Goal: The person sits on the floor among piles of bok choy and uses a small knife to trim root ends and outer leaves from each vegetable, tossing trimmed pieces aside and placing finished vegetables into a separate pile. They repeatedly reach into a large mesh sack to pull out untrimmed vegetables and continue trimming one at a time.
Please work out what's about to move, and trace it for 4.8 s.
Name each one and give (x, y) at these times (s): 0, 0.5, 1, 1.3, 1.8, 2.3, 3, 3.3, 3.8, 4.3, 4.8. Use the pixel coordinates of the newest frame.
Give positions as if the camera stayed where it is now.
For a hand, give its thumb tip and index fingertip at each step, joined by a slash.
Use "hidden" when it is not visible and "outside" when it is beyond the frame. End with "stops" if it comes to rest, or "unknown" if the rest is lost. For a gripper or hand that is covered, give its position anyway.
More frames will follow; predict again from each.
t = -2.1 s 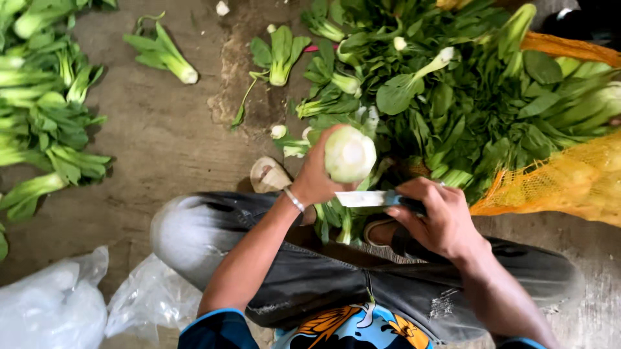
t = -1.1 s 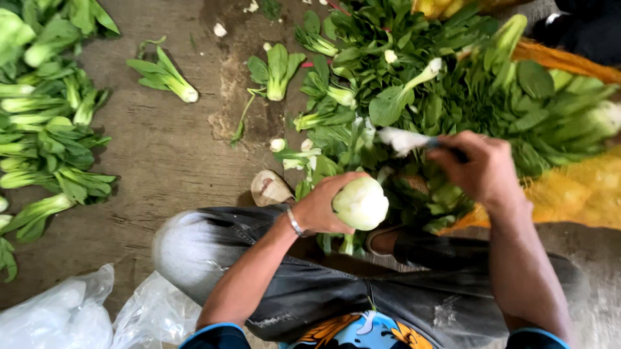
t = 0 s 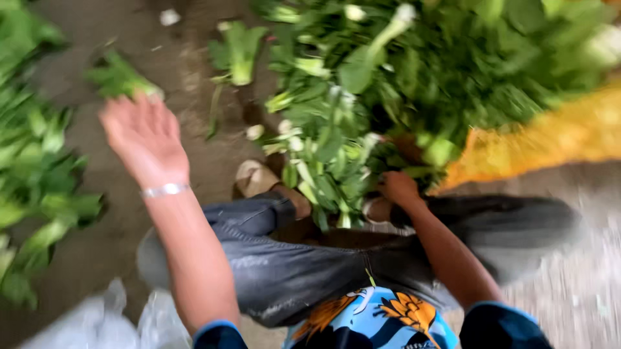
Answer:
small knife with blue handle: hidden hidden (348, 149) (356, 159) (332, 141) (313, 136) (337, 128) (344, 131) (306, 164) (293, 162) (290, 169)
medium bok choy: hidden hidden hidden hidden hidden hidden (305, 148) (284, 129) (228, 120) (280, 142) (280, 146)
left hand: (109, 106)/(131, 99) (159, 116)/(169, 109) (177, 112)/(181, 106) (207, 99)/(208, 94) (310, 123)/(307, 110) (313, 145)/(318, 123) (289, 149)/(298, 112) (257, 129)/(243, 91) (251, 120)/(217, 98) (288, 149)/(262, 125) (294, 155)/(265, 130)
right hand: (373, 186)/(380, 179) (391, 160)/(391, 146) (336, 153)/(349, 128) (340, 161)/(347, 138) (321, 129)/(325, 106) (313, 152)/(305, 126) (322, 142)/(309, 124) (323, 148)/(317, 126) (312, 175)/(317, 152) (302, 174)/(307, 151) (301, 181)/(306, 159)

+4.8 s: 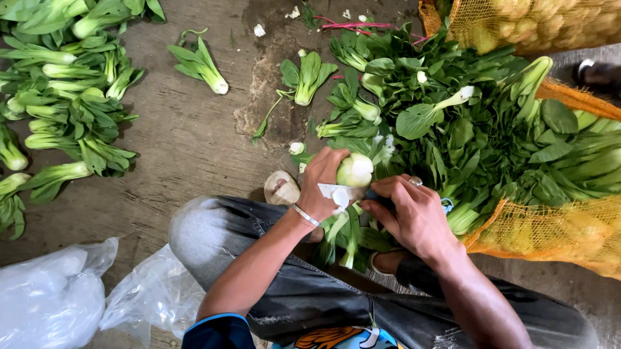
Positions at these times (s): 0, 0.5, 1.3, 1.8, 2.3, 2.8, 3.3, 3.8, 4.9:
small knife with blue handle: (361, 194) (371, 196) (402, 180) (421, 199) hidden hidden hidden (448, 224) (384, 220)
medium bok choy: (354, 172) (357, 183) (363, 180) (356, 210) (315, 168) hidden hidden hidden hidden
small bok choy: hidden hidden hidden hidden hidden hidden hidden (428, 230) (361, 198)
left hand: (362, 184)/(349, 154) (359, 184)/(350, 166) (380, 219)/(362, 145) (364, 184)/(360, 187) (282, 157)/(293, 148) (208, 139)/(186, 128) (331, 162)/(323, 148) (356, 168)/(348, 152) (376, 207)/(366, 182)
right hand: (366, 207)/(380, 190) (373, 210)/(388, 192) (371, 205)/(381, 172) (401, 193)/(402, 190) (388, 218)/(386, 215) (399, 233)/(404, 227) (407, 226)/(402, 206) (436, 227)/(442, 218) (387, 236)/(400, 215)

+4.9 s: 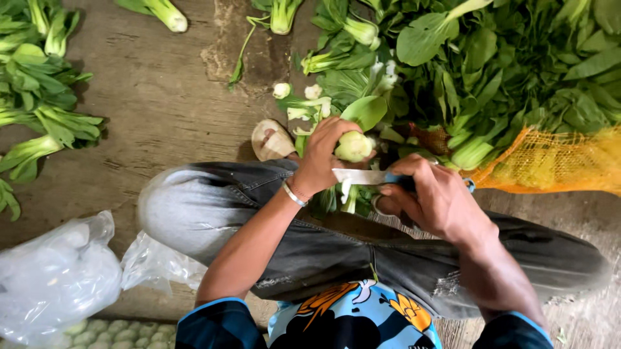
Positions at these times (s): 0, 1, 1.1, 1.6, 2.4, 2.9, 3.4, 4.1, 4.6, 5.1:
small knife with blue handle: (380, 177) (417, 143) (430, 143) (405, 153) (445, 139) hidden hidden (435, 158) (445, 160) hidden
small bok choy: (354, 146) (362, 182) (359, 173) (366, 167) (344, 132) (154, 113) (139, 144) (155, 146) (114, 120) hidden
left hand: (372, 159)/(357, 130) (371, 194)/(370, 161) (374, 194)/(365, 160) (362, 147)/(363, 149) (353, 134)/(352, 129) (140, 166)/(146, 152) (258, 62)/(243, 47) (144, 122)/(153, 130) (99, 103)/(97, 116) (117, 62)/(96, 53)
right hand: (385, 195)/(400, 170) (416, 164)/(431, 142) (428, 155)/(445, 131) (373, 179)/(375, 156) (424, 130)/(427, 131) (391, 154)/(399, 150) (380, 153)/(401, 149) (414, 164)/(423, 153) (429, 161)/(447, 157) (379, 159)/(387, 147)

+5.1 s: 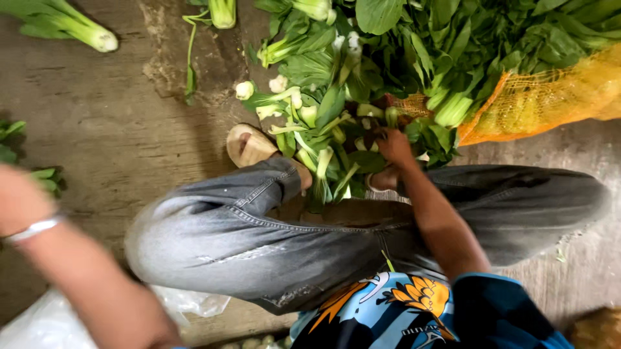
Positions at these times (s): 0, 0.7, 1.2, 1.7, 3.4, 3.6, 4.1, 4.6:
small knife with blue handle: hidden hidden hidden (396, 142) (368, 135) (378, 129) (416, 109) (427, 138)
slender bok choy: hidden (399, 128) (399, 124) (374, 122) hidden hidden hidden hidden
light green bok choy: hidden hidden hidden hidden hidden hidden (373, 120) (378, 137)
left hand: (57, 116)/(26, 111) (338, 96)/(338, 92) (327, 85)/(324, 83) (381, 111)/(384, 104) outside (53, 195)/(40, 167) (318, 111)/(287, 83) (382, 157)/(373, 116)
right hand: (370, 140)/(375, 126) (375, 142)/(383, 132) (373, 135)/(377, 128) (378, 163)/(377, 152) (354, 139)/(357, 132) (327, 141)/(347, 116) (396, 120)/(408, 111) (424, 149)/(435, 131)

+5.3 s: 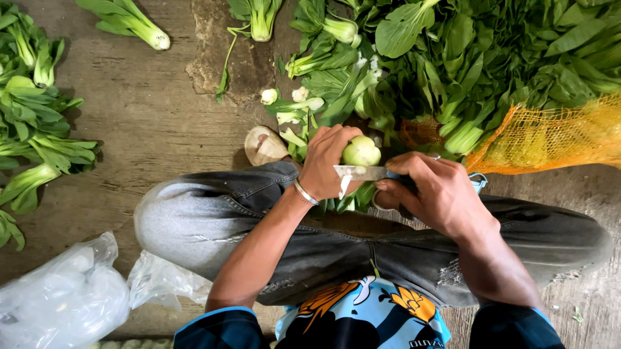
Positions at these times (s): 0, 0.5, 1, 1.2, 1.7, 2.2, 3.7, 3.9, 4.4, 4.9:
small knife with blue handle: (376, 174) (372, 173) (433, 125) (426, 147) (441, 138) (247, 167) (464, 144) (488, 166) (400, 173) (401, 154)
light green bok choy: (361, 153) (362, 154) (363, 175) (370, 153) (395, 167) (81, 134) hidden hidden hidden hidden
large leafy bok choy: hidden hidden hidden hidden hidden hidden (408, 149) (400, 148) (358, 110) (339, 121)
left hand: (372, 173)/(361, 135) (372, 170)/(362, 137) (366, 180)/(361, 155) (379, 176)/(371, 137) (368, 147)/(366, 127) (375, 210)/(371, 188) (383, 210)/(367, 202) (373, 159)/(390, 161) (343, 122)/(341, 121) (335, 126)/(332, 121)
right hand: (383, 189)/(398, 167) (375, 191)/(391, 169) (423, 137)/(438, 125) (404, 160)/(413, 129) (421, 157)/(429, 136) (244, 211)/(215, 122) (425, 149)/(432, 147) (433, 162)/(442, 149) (367, 174)/(369, 166) (348, 120)/(350, 83)

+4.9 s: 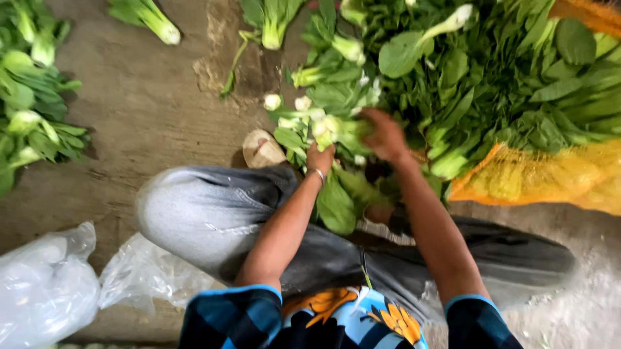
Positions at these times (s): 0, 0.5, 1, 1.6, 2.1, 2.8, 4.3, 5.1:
small knife with blue handle: (399, 170) (401, 153) (403, 137) (418, 180) (404, 174) (395, 179) (378, 174) (427, 158)
large leafy bok choy: (342, 134) (357, 139) (373, 169) (359, 160) (367, 164) (372, 164) (361, 150) (369, 166)
left hand: (336, 138)/(332, 133) (343, 138)/(316, 95) (379, 187)/(370, 135) (377, 160)/(357, 123) (381, 185)/(378, 134) (380, 190)/(375, 138) (373, 173)/(343, 129) (378, 187)/(351, 140)
right hand: (352, 133)/(358, 99) (344, 112)/(359, 92) (394, 124)/(394, 145) (415, 188)/(410, 175) (415, 181)/(430, 165) (406, 187)/(421, 171) (382, 188)/(400, 179) (423, 160)/(428, 164)

